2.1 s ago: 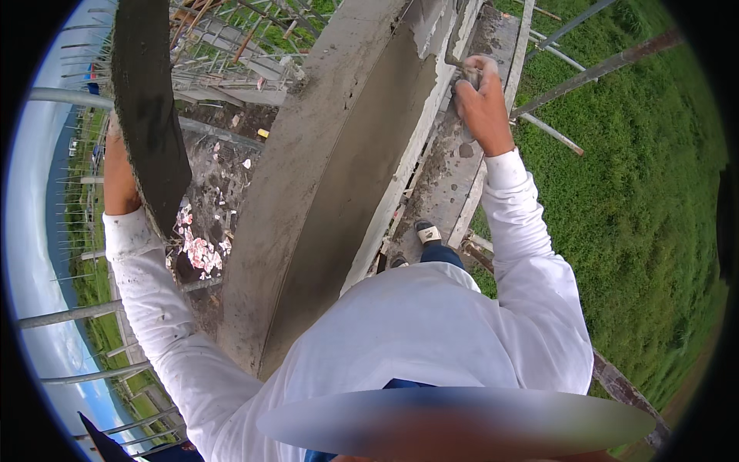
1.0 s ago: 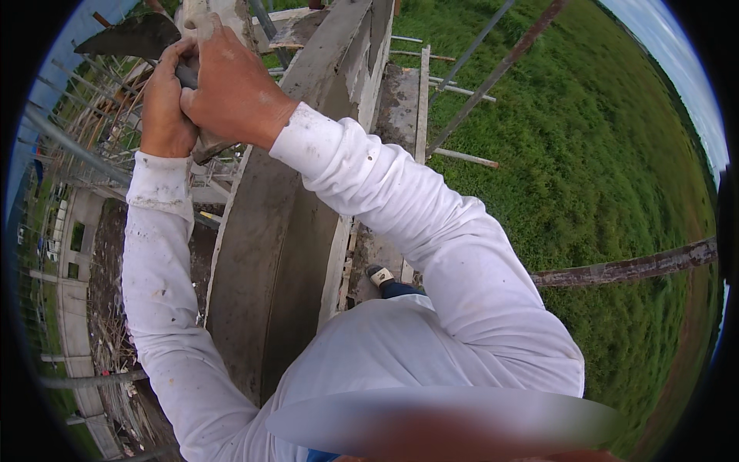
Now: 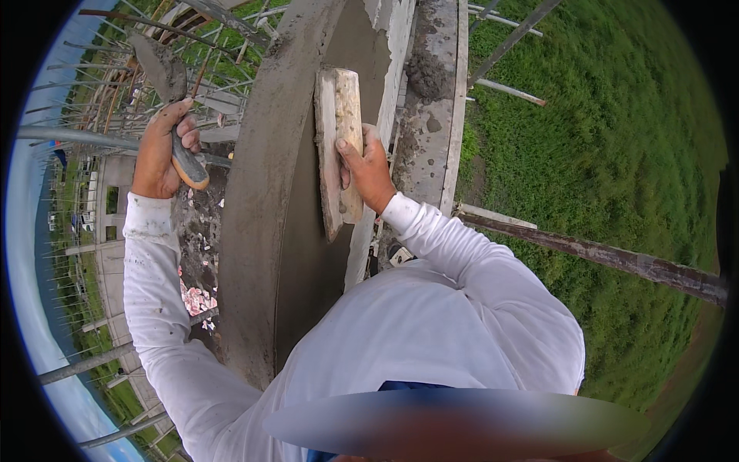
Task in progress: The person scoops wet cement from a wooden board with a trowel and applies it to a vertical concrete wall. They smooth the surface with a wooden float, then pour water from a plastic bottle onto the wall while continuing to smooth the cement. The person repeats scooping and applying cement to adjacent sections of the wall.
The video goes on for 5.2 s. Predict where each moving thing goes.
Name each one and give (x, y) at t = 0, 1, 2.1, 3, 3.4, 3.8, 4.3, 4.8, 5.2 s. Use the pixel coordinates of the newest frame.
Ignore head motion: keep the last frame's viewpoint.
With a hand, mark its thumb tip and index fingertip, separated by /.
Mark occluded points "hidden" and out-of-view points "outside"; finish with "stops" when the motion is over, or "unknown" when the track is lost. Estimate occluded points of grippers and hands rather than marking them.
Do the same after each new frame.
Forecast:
wooden float: (339, 148) (340, 203) (319, 193) (375, 100) (373, 114) (347, 209) (352, 206) (326, 200) (338, 181)
pointed steel trowel: (177, 106) (206, 133) (201, 130) (192, 140) (195, 139) (199, 134) (207, 139) (215, 177) (208, 141)
left hand: (185, 101)/(181, 114) (208, 124)/(203, 139) (201, 119)/(197, 138) (193, 141)/(192, 154) (190, 137)/(190, 151) (199, 130)/(196, 154) (209, 126)/(213, 141) (222, 112)/(221, 124) (216, 124)/(227, 132)
right hand: (341, 138)/(344, 136) (342, 194)/(346, 190) (329, 193)/(332, 184) (381, 79)/(381, 85) (378, 88)/(379, 94) (349, 197)/(354, 197) (353, 197)/(355, 197) (324, 204)/(330, 201) (335, 186)/(339, 176)

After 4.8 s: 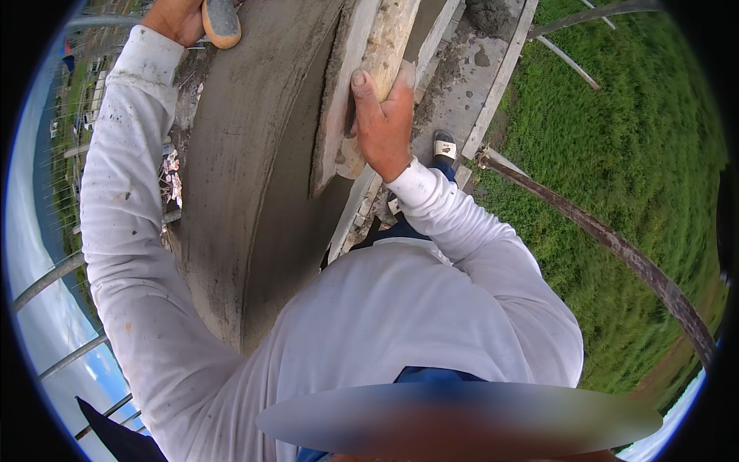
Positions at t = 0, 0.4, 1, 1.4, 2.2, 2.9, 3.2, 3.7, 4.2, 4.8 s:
wooden float: (364, 81) (396, 49) (440, 11) outside (434, 38) outside (440, 22) (534, 48) (598, 127) (574, 40)
pointed steel trowel: (222, 21) outside outside outside outside outside outside outside outside hidden
left hand: outside outside outside outside outside/(212, 17) outside/(208, 27) outside/(197, 27) outside outside unknown
right hand: (361, 84)/(367, 85) (379, 67)/(383, 60) (417, 14)/(418, 21) outside (419, 51)/(416, 58) outside (431, 30)/(429, 43) (535, 43)/(547, 57) (593, 128)/(611, 127) (563, 61)/(573, 55)

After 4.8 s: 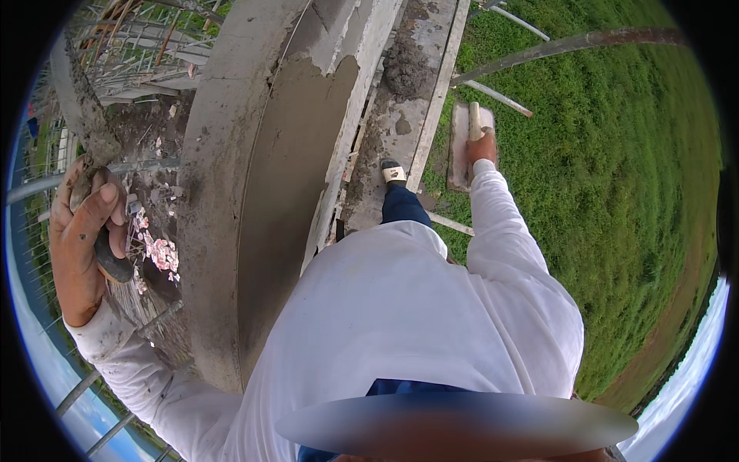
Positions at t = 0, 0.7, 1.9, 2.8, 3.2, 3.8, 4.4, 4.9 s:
wooden float: (471, 143) (499, 147) (428, 72) (440, 31) stops
pointed steel trowel: (98, 156) hidden (380, 75) (394, 106) (426, 98) (409, 103) hidden hidden
left hand: (111, 178)/(111, 178) outside (393, 76)/(385, 81) (406, 86)/(408, 94) (430, 80)/(426, 94) (393, 110)/(390, 118) outside unknown
right hand: (471, 142)/(484, 130) (500, 144)/(515, 135) (417, 92)/(430, 89) (423, 79)/(424, 89) (430, 91)/(434, 95) (412, 95)/(416, 96) (544, 59)/(545, 57) (547, 66)/(548, 63)

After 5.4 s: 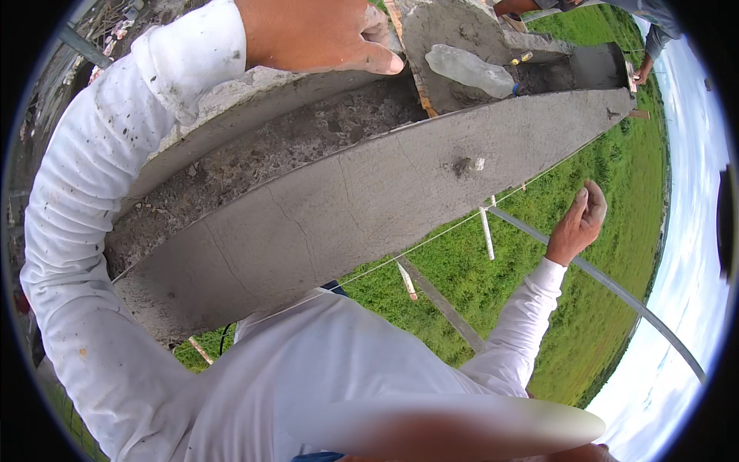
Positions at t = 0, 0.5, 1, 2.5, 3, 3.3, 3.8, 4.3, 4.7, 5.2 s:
clear plastic bottle with blue cap: (471, 70) (471, 70) (468, 70) hidden hidden (427, 350) (430, 308) (373, 258) (316, 229) (302, 222)
left hand: (389, 75)/(353, 48) (406, 197)/(427, 88) (427, 201)/(448, 94) (425, 176)/(453, 88) unknown
right hand: (577, 194)/(581, 186) (524, 84)/(520, 78) (518, 102)/(511, 98) unknown

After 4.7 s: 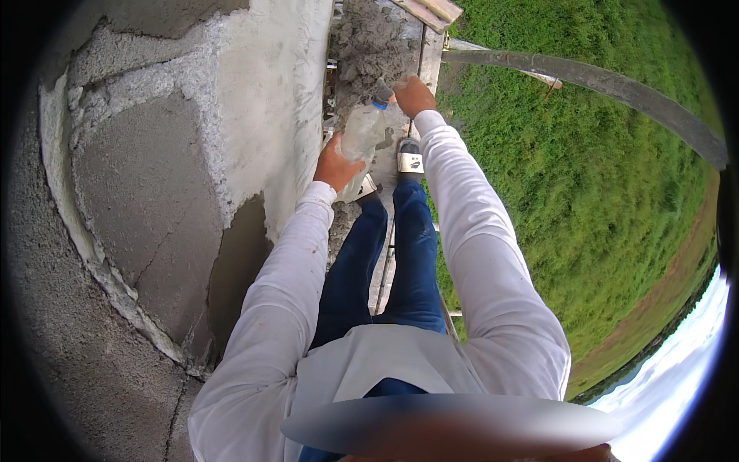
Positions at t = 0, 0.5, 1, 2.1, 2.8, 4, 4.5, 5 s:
pointed steel trowel: (386, 88) (383, 75) (386, 59) (397, 74) (384, 89) (411, 58) (406, 90) (394, 99)
clear plastic bottle with blue cap: (359, 141) (352, 143) (349, 131) (345, 127) (339, 135) (355, 123) stops
left hand: (361, 163)/(350, 136) (359, 154)/(342, 140) (356, 133)/(336, 122) (351, 126)/(336, 118) (346, 135)/(328, 126) (361, 122)/(334, 106) (357, 116)/(333, 101) (356, 110)/(343, 109)
right hand: (391, 82)/(403, 83) (390, 94)/(392, 93) (395, 77)/(398, 77) (406, 100)/(409, 99) (383, 103)/(390, 109) (420, 65)/(426, 69) (420, 103)/(424, 110) (406, 106)/(412, 109)

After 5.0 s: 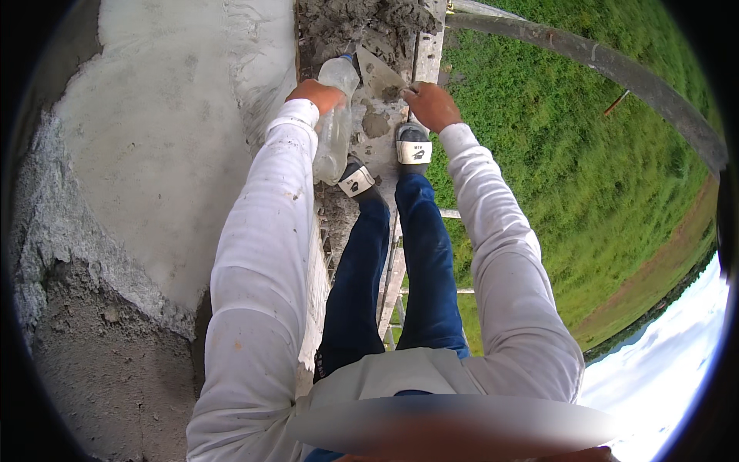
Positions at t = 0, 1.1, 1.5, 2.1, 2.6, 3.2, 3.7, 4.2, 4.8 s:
pointed steel trowel: (387, 81) (456, 23) (417, 60) (381, 58) (384, 21) (382, 55) (461, 59) (462, 52) (397, 59)
clear plastic bottle with blue cap: (334, 118) (339, 117) (342, 118) (335, 126) (338, 111) (340, 110) (345, 125) (353, 116) (345, 122)
left hand: (337, 103)/(322, 101) (348, 100)/(319, 87) (350, 99)/(340, 99) (340, 112)/(325, 113) (344, 89)/(333, 91) (346, 90)/(333, 89) (347, 105)/(325, 99) (359, 98)/(340, 96) (347, 102)/(338, 101)
right hand: (403, 89)/(411, 90) (447, 48)/(459, 42) (427, 89)/(431, 85) (383, 78)/(398, 78) (389, 30)/(395, 28) (394, 81)/(399, 79) (448, 85)/(459, 85) (452, 85)/(460, 84) (404, 86)/(408, 83)

